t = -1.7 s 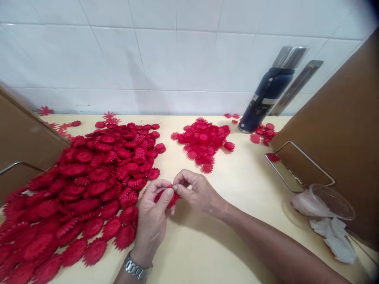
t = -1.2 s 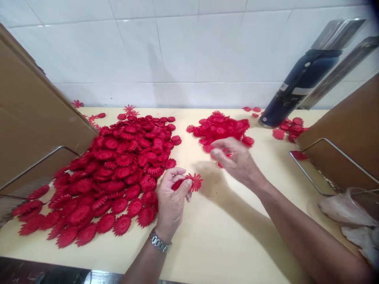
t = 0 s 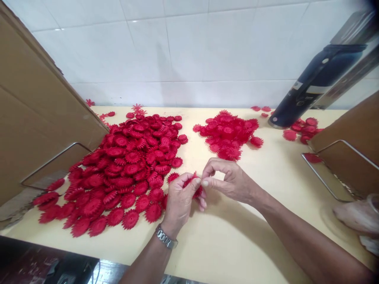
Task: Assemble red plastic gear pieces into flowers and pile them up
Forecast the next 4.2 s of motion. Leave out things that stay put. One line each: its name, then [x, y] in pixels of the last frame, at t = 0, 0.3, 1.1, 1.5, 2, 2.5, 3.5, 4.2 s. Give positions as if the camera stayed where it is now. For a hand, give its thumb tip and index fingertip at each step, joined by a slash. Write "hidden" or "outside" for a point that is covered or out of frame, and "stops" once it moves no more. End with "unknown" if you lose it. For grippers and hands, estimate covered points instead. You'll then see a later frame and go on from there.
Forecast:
left hand: [201, 177]/[201, 185] [199, 174]/[203, 183] [202, 175]/[197, 189] [199, 175]/[198, 186] [203, 179]/[202, 189] [204, 176]/[204, 186] [201, 177]/[200, 190] [207, 182]/[207, 183]
right hand: [202, 181]/[208, 184] [199, 182]/[204, 185] [200, 186]/[203, 185] [228, 151]/[228, 154] [217, 159]/[212, 161] [202, 180]/[207, 186] [199, 184]/[203, 182] [239, 147]/[236, 148]

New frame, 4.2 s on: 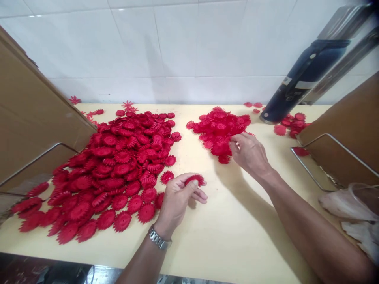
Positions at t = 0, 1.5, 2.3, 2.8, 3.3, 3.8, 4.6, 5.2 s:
red layered gear flower: [194, 181] [194, 178] [190, 178] [192, 175] [178, 174] [182, 179] [198, 182] [202, 174]
left hand: [200, 180]/[200, 180] [192, 176]/[198, 186] [187, 175]/[193, 179] [187, 176]/[192, 178] [182, 171]/[178, 173] [185, 171]/[182, 181] [197, 179]/[198, 186] [201, 181]/[200, 173]
right hand: [230, 143]/[228, 145] [198, 173]/[198, 177] [200, 164]/[200, 170] [198, 171]/[192, 168] [231, 145]/[222, 141] [210, 157]/[202, 155] [205, 179]/[205, 184] [206, 170]/[208, 181]

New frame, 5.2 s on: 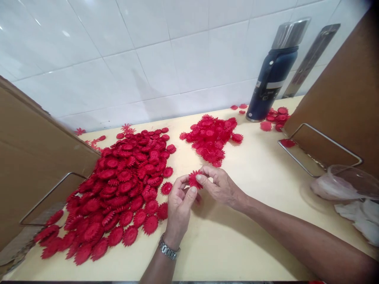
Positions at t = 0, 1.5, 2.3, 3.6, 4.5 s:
red layered gear flower: [195, 180] [188, 189] [182, 191] [188, 192] [185, 191]
left hand: [195, 186]/[194, 180] [193, 188]/[188, 182] [180, 185]/[181, 177] [187, 182]/[186, 181] [190, 182]/[185, 183]
right hand: [198, 176]/[201, 185] [291, 184]/[288, 183] [197, 200]/[182, 203] [198, 166]/[197, 174] [182, 186]/[180, 186]

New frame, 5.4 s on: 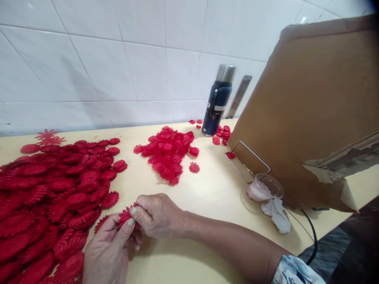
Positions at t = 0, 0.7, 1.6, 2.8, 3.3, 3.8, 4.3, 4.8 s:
red layered gear flower: [128, 217] [131, 220] [125, 237] [131, 219] [132, 220] [130, 224] [120, 227] [132, 221]
red plastic gear piece: hidden hidden hidden hidden hidden hidden [144, 195] [132, 215]
left hand: [139, 219]/[131, 215] [133, 217]/[127, 219] [121, 218]/[125, 236] [130, 226]/[129, 227] [126, 222]/[127, 225] [126, 228]/[120, 234] [119, 225]/[114, 228] [130, 222]/[126, 227]
right hand: [131, 212]/[145, 217] [132, 215]/[137, 220] [126, 230]/[129, 227] [122, 230]/[132, 221] [132, 217]/[141, 230] [139, 213]/[137, 220] [143, 194]/[151, 192] [133, 203]/[134, 219]

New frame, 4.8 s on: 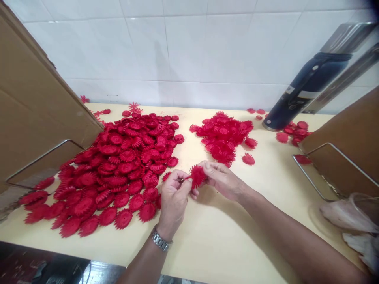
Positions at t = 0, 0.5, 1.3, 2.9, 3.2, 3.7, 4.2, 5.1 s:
red layered gear flower: [194, 178] [187, 184] [191, 170] [182, 195] [252, 198] [359, 200] [367, 198] [212, 186]
red plastic gear piece: [199, 174] [208, 172] hidden hidden hidden hidden hidden hidden
left hand: [193, 179]/[189, 181] [186, 181]/[183, 182] [196, 167]/[193, 169] [183, 177]/[189, 170] [222, 179]/[223, 173] [224, 187]/[218, 176] unknown
right hand: [202, 164]/[198, 177] [204, 162]/[210, 172] [230, 139]/[232, 154] [185, 194]/[181, 196] [263, 201]/[255, 200] [378, 208]/[362, 212] outside/[371, 213] [221, 182]/[210, 185]

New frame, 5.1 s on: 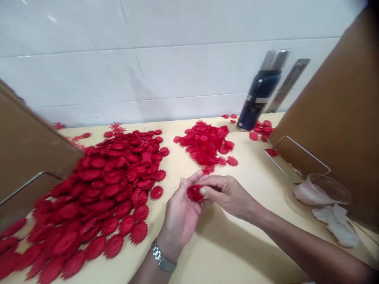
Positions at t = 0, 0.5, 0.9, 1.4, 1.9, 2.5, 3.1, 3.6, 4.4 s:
left hand: [187, 178]/[200, 174] [165, 175]/[167, 193] [168, 166]/[174, 158] [143, 169]/[156, 157] [150, 171]/[160, 159] unknown
right hand: [203, 187]/[195, 192] [190, 180]/[188, 185] [165, 149]/[159, 149] [162, 188]/[162, 170] [167, 169]/[169, 157] [167, 174]/[167, 160] [161, 167]/[167, 150] [162, 165]/[171, 150] [162, 184]/[165, 160]

